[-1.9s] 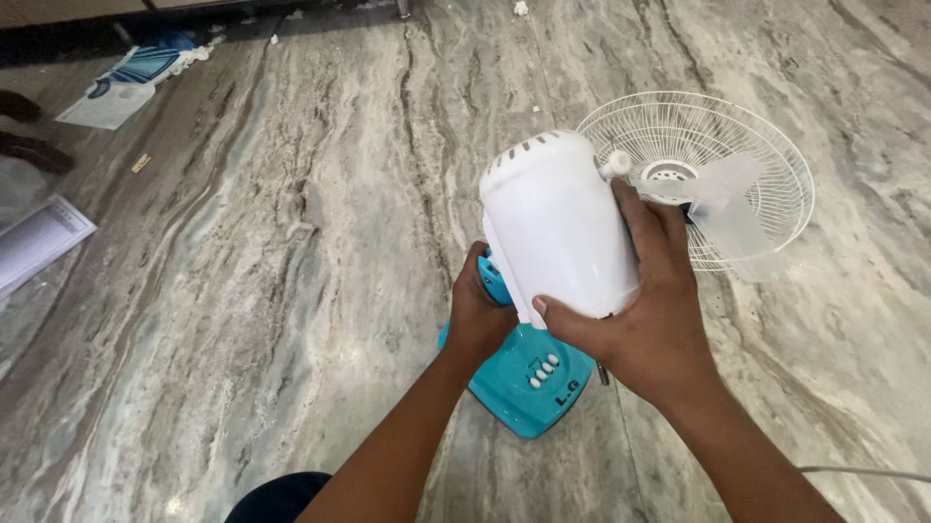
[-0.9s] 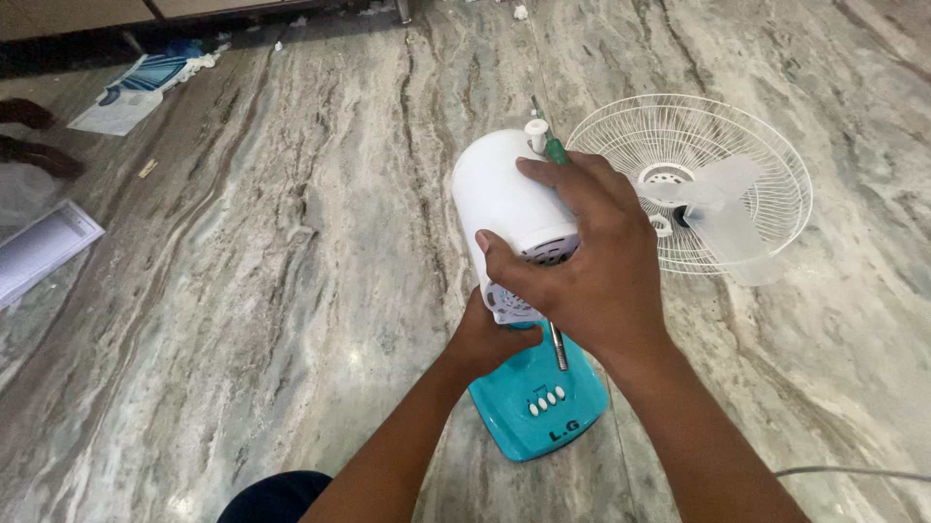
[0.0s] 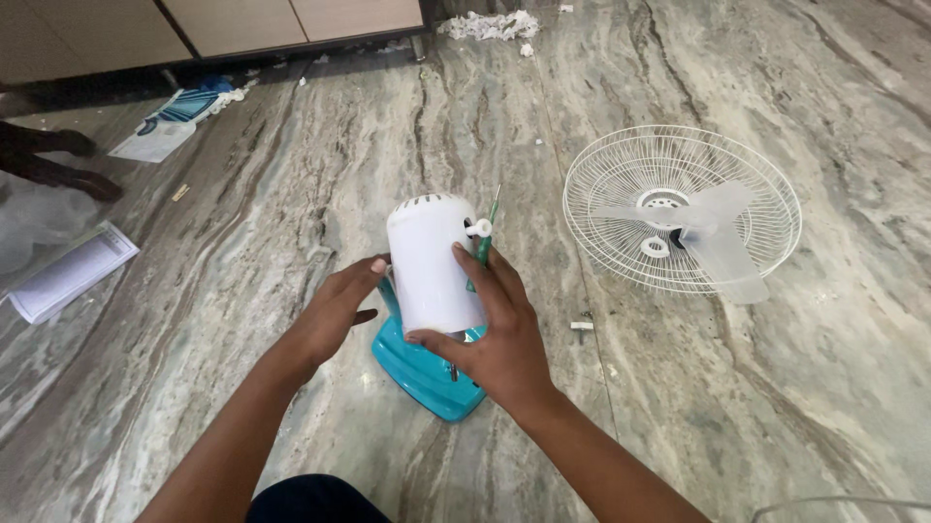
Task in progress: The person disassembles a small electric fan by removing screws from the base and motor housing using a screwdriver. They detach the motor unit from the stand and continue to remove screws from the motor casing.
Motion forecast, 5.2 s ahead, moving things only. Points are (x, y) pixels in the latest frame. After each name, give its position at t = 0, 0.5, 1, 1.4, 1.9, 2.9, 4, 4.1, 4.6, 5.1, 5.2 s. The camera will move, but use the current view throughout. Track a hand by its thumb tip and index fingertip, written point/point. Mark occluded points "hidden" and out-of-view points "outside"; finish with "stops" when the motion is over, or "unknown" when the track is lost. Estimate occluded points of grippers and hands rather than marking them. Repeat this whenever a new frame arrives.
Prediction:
teal table fan body with white motor: (429, 302) (426, 308) (445, 300) (446, 305) (442, 309) (420, 331) (460, 349) (452, 335) (444, 329) (456, 351) (452, 351)
green screwdriver: (484, 244) (484, 256) (529, 295) (559, 320) (590, 347) stops
white wing screw: (582, 325) (582, 325) (582, 325) (582, 325) (553, 334) (332, 315) (500, 291) hidden hidden hidden hidden
left hand: (373, 265)/(385, 256) (457, 183)/(378, 128) (487, 213)/(455, 207) (487, 212)/(459, 212) (482, 213)/(452, 213) (416, 318)/(384, 299) (476, 384)/(466, 336) (473, 357)/(460, 317) (449, 331)/(460, 312) (487, 394)/(485, 359) (484, 395)/(484, 360)
right hand: (408, 341)/(457, 247) (478, 292)/(471, 268) (603, 325)/(611, 322) (580, 333)/(579, 313) (555, 361)/(556, 336) (393, 368)/(487, 302) (554, 270)/(570, 269) (583, 291)/(593, 309) (558, 294)/(556, 285) (521, 242)/(564, 209) (512, 237)/(556, 201)

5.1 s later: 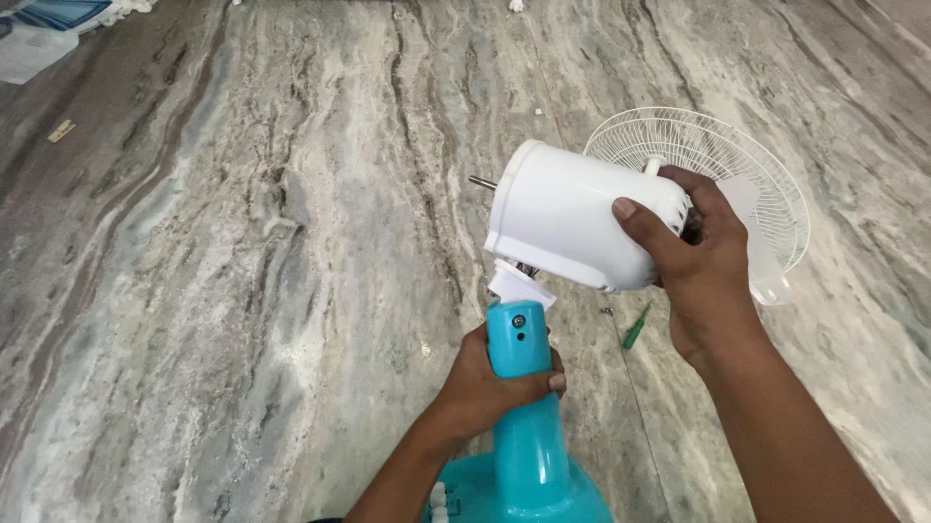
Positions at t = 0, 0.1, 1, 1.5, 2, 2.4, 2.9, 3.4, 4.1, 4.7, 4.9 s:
teal table fan body with white motor: (519, 334) (518, 335) (471, 311) (435, 324) (463, 344) (494, 313) (469, 302) (457, 314) (462, 334) (445, 332) (441, 305)
green screwdriver: (636, 330) (636, 330) (636, 330) (636, 330) (636, 330) (636, 330) (636, 330) (628, 322) (479, 266) (403, 266) (402, 266)
left hand: (558, 381)/(542, 340) (556, 383)/(543, 342) (508, 326)/(496, 311) (461, 310)/(446, 305) (495, 344)/(495, 344) (490, 330)/(487, 328) (452, 326)/(437, 296) (429, 356)/(411, 303) (434, 370)/(421, 330) (435, 363)/(412, 324) (420, 347)/(400, 312)
right hand: (623, 212)/(654, 176) (617, 206)/(650, 166) (485, 200)/(526, 163) (498, 411)/(496, 321) (523, 353)/(484, 302) (598, 357)/(597, 336) (652, 368)/(665, 351) (644, 360)/(663, 361) (572, 332)/(583, 319) (460, 301)/(462, 287) (453, 301)/(456, 286)

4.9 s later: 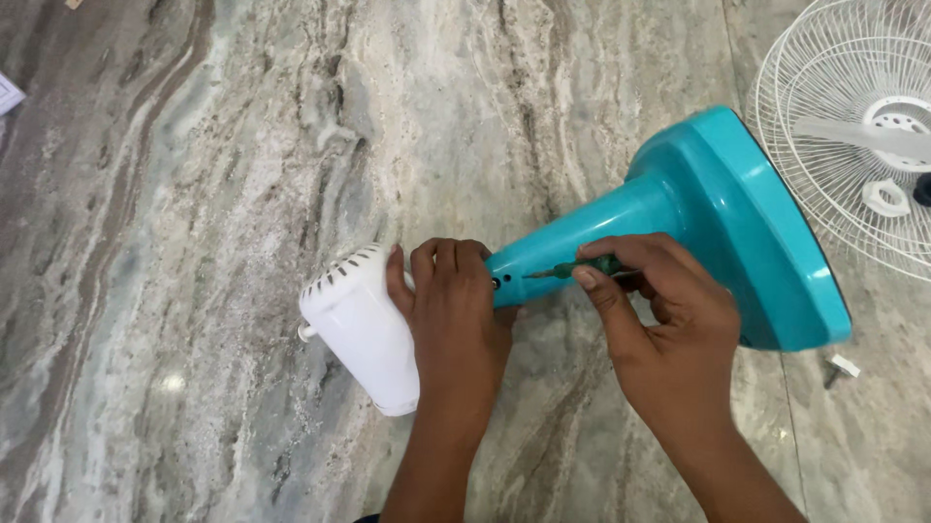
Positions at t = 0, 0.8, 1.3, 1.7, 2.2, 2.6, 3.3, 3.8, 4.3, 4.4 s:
teal table fan body with white motor: (545, 259) (528, 279) (526, 299) (549, 280) (553, 283) (556, 277) (557, 273) (536, 297) (530, 301) (529, 305)
green screwdriver: (582, 267) (536, 264) (504, 276) (511, 266) outside (885, 332) (877, 362) stops
white wing screw: (842, 368) (842, 368) (842, 368) (842, 368) (842, 368) (842, 368) (845, 450) (535, 279) (506, 281) (507, 289)
left hand: (509, 311)/(488, 265) (507, 313)/(492, 265) (510, 312)/(488, 265) (506, 310)/(490, 270) (512, 333)/(489, 275) (516, 329)/(492, 270) (517, 328)/(493, 270) (513, 321)/(492, 275) stops
right hand: (582, 270)/(590, 248) (537, 279)/(547, 254) (535, 284)/(497, 253) (497, 271)/(527, 263) outside (872, 343)/(875, 335) (815, 426)/(839, 424) (559, 292)/(542, 269) (553, 291)/(512, 276) (551, 297)/(512, 286)

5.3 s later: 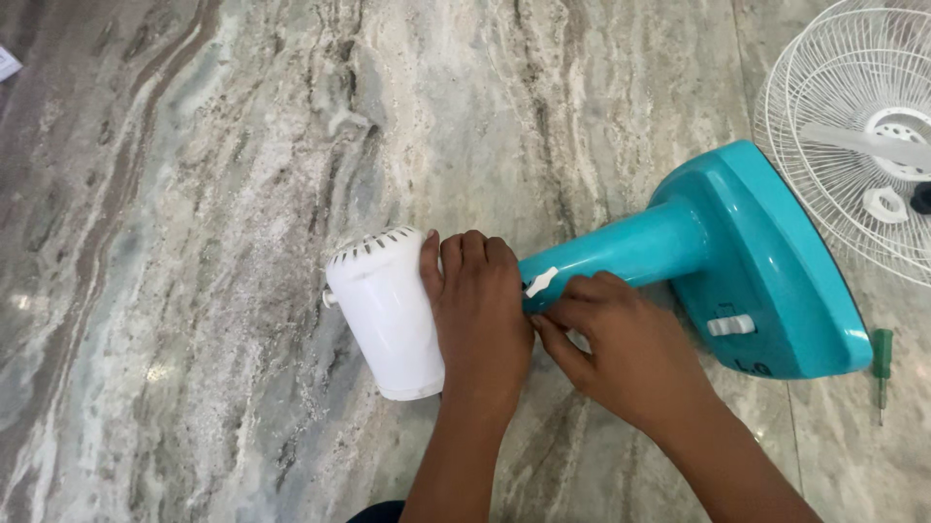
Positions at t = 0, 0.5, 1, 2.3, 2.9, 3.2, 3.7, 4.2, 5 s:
teal table fan body with white motor: (579, 261) (578, 266) (557, 276) (556, 270) (547, 278) (553, 265) (569, 247) (572, 254) (571, 258)
right hand: (541, 331)/(547, 323) (547, 336)/(555, 321) (542, 287)/(525, 256) (540, 261)/(535, 255) (551, 247)/(556, 264) (538, 299)/(524, 268) (532, 298)/(560, 297) (531, 320)/(548, 317) (554, 321)/(530, 304)

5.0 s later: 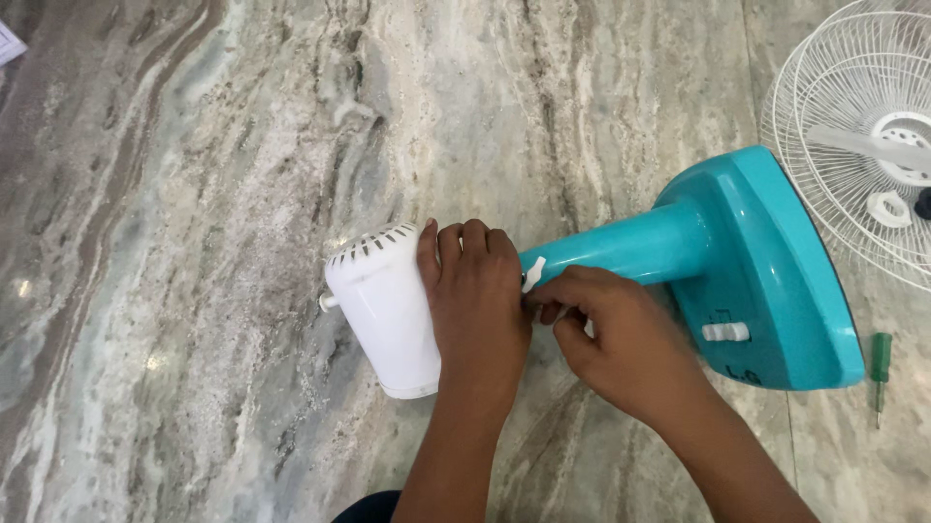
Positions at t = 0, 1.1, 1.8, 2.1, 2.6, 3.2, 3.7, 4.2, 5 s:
teal table fan body with white motor: (579, 253) (566, 252) (555, 259) (551, 277) (554, 279) (560, 296) (544, 297) (536, 272) (526, 267)
white wing screw: (534, 273) (533, 279) (538, 278) (533, 280) (538, 276) (535, 284) (530, 282) (530, 280) (505, 244)
left hand: (510, 293)/(502, 256) (506, 291)/(500, 258) (511, 292)/(504, 257) (516, 293)/(504, 255) (519, 301)/(502, 253) (522, 305)/(503, 259) (521, 313)/(501, 260) (516, 308)/(502, 264) (385, 217)/(327, 181)
right hand: (560, 315)/(536, 298) (537, 307)/(569, 308) (542, 302)/(575, 306) (556, 293)/(541, 277) (557, 296)/(548, 270) (555, 291)/(529, 271) (539, 299)/(541, 265) (534, 293)/(552, 272) (543, 295)/(533, 240)

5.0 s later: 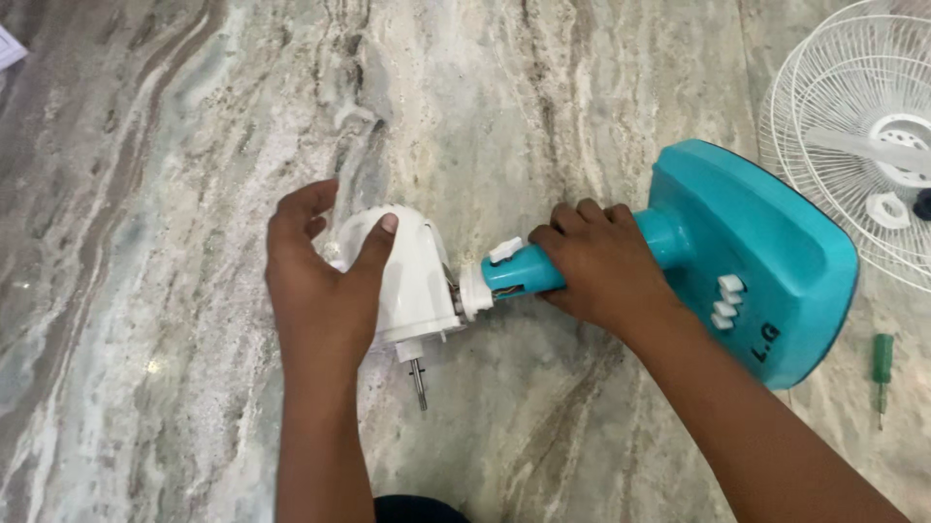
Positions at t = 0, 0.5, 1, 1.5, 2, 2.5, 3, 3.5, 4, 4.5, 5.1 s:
teal table fan body with white motor: (531, 270) (528, 264) (541, 167) (650, 171) (609, 199) (631, 174) (683, 136) (722, 158) (756, 197) (800, 176) (768, 168)
left hand: (393, 216)/(336, 181) (206, 191)/(212, 188) (350, 219)/(307, 141) (519, 187)/(486, 120) (920, 82)/outside outside outside outside outside outside outside
right hand: (548, 298)/(537, 243) (541, 277)/(546, 245) (503, 198)/(520, 159) (540, 216)/(554, 179) (536, 199)/(545, 166) (533, 198)/(539, 161) (910, 419)/(892, 310) outside/(928, 363) (825, 335)/(815, 316) (800, 324)/(795, 316) (796, 342)/(798, 340)

